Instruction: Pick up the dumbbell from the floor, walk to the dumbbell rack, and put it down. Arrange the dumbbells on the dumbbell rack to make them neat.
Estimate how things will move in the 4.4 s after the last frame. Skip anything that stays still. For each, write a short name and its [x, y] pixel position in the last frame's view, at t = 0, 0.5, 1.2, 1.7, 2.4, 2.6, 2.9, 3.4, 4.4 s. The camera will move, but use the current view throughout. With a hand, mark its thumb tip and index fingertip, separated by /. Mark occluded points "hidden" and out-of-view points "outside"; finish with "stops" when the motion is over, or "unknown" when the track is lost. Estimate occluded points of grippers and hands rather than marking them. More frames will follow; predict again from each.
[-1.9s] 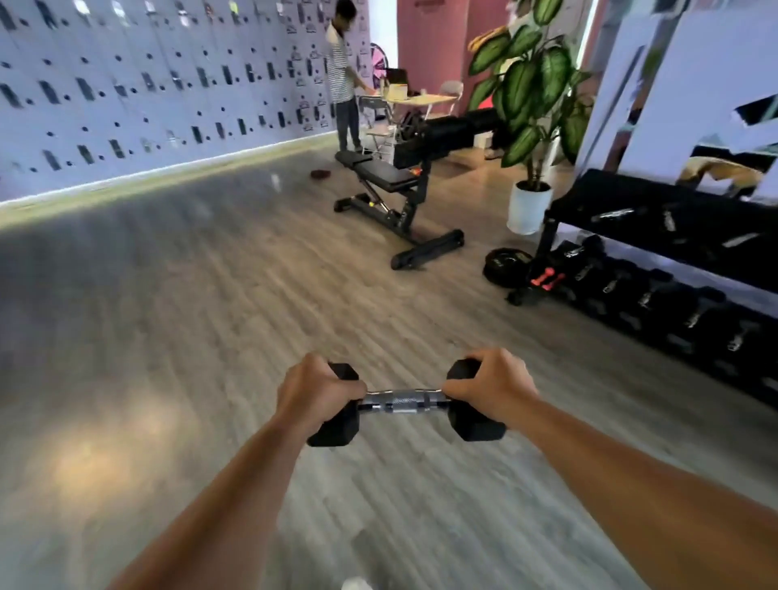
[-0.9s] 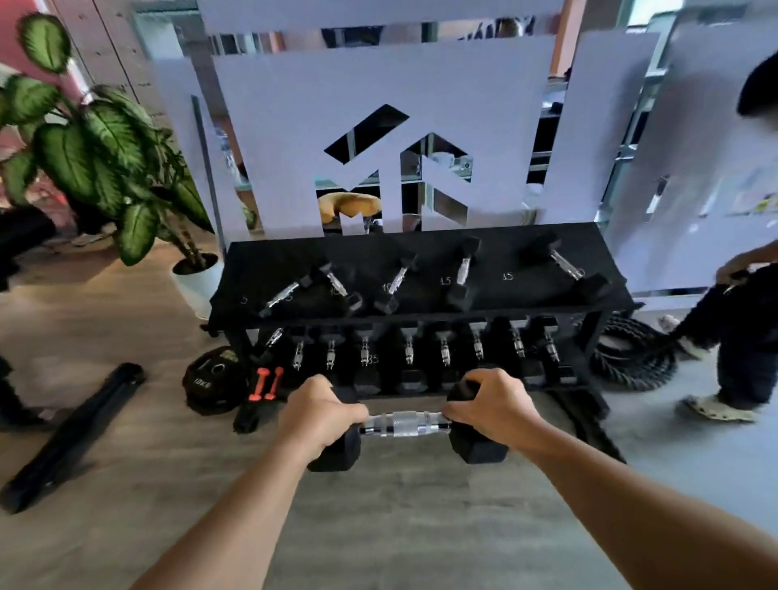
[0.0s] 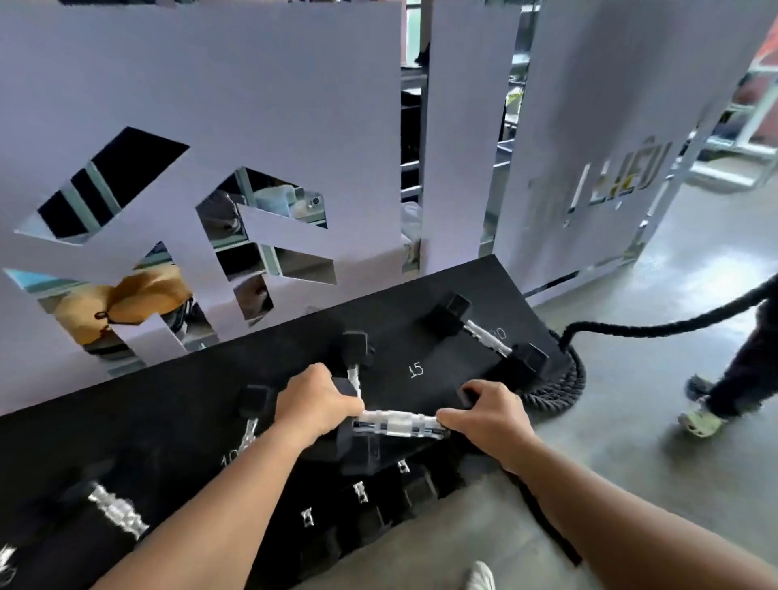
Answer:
black 15 hex dumbbell: [399, 423] [432, 324] [428, 352] [432, 361] stops
left hand: [366, 401]/[339, 389] [411, 307]/[390, 295] [412, 327]/[399, 311] [421, 311]/[402, 306] [341, 314]/[316, 313] [288, 339]/[261, 340] [168, 404]/[136, 406] outside outside
right hand: [443, 409]/[471, 408] [461, 320]/[474, 326] [449, 354]/[467, 361] [454, 345]/[466, 347] [393, 319]/[399, 315] [344, 329]/[350, 320] [238, 369]/[249, 350] [20, 489]/[45, 464] outside/[38, 495]

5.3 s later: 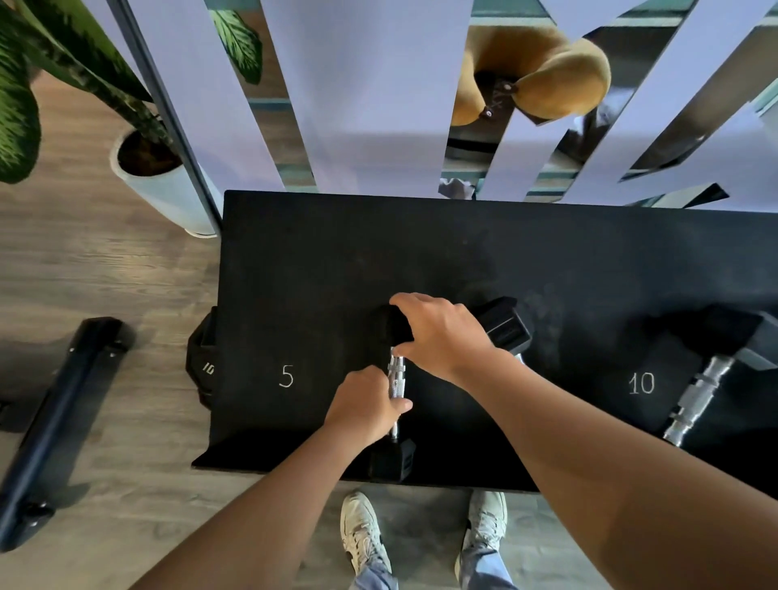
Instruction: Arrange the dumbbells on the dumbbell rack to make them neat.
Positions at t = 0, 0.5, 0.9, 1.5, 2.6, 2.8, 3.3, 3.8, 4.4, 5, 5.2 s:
black 10 hex dumbbell: [530, 375] [537, 394] [535, 399] [530, 390] [516, 388] stops
black 10 hex dumbbell: [697, 399] [697, 399] [697, 399] [697, 399] [697, 399] [697, 400] [677, 397] [669, 398] stops
left hand: [408, 397]/[385, 399] [472, 402]/[448, 406] [557, 408]/[515, 407] [542, 404]/[524, 413] [670, 417]/[630, 398] [702, 427]/[661, 414] [680, 422]/[670, 431] [690, 426]/[665, 422] outside outside outside
right hand: [397, 345]/[390, 298] [482, 332]/[486, 297] [497, 372]/[482, 299] [500, 356]/[501, 298] [705, 337]/[740, 296] [721, 349]/[755, 304] [679, 356]/[694, 300] [670, 355]/[678, 293] outside outside outside

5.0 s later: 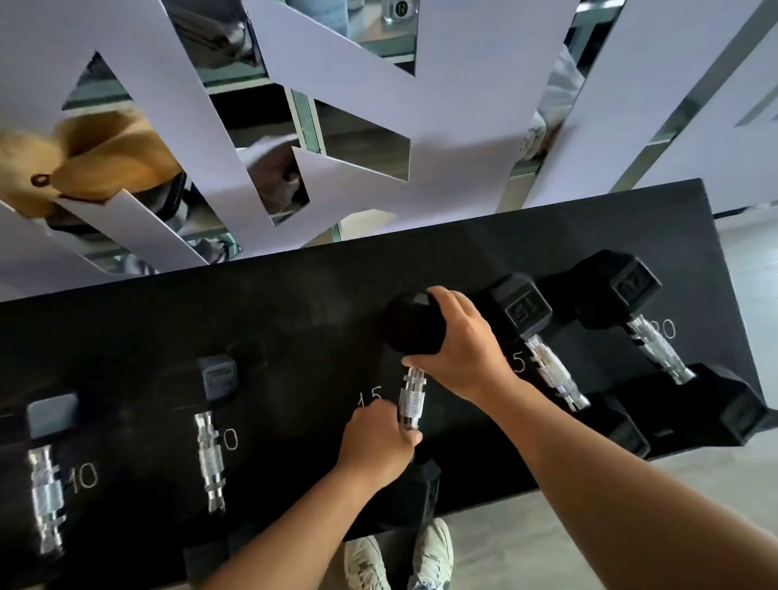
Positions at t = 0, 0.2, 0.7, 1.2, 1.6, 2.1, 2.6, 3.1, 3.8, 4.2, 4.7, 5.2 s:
black 15 hex dumbbell: [556, 372] [556, 372] [556, 372] [556, 372] [552, 372] [545, 376] [527, 376] [534, 376] stops
black 15 hex dumbbell: [412, 401] [403, 405] [370, 415] stops
large black 20 hex dumbbell: [660, 349] [660, 349] [660, 349] [660, 349] [660, 349] [660, 349] [660, 349] [660, 349] [663, 350] [666, 348] [719, 333] [738, 329]
left hand: [418, 429]/[399, 435] [407, 432]/[389, 443] [385, 437]/[360, 452] [432, 412]/[409, 423] [552, 393]/[522, 405] [574, 380]/[562, 391] [547, 396]/[533, 409] [553, 391]/[533, 403] [687, 364]/[644, 374] [679, 352]/[654, 368] [719, 352]/[697, 362] [699, 309]/[675, 339]
right hand: [405, 362]/[431, 291] [392, 364]/[412, 292] [344, 379]/[344, 300] [428, 326]/[444, 264] [510, 324]/[509, 267] [515, 355]/[495, 281] [505, 341]/[513, 271] [509, 340]/[511, 270] [633, 328]/[603, 247] [627, 327]/[604, 258] [687, 298]/[693, 228] [704, 262]/[696, 214]

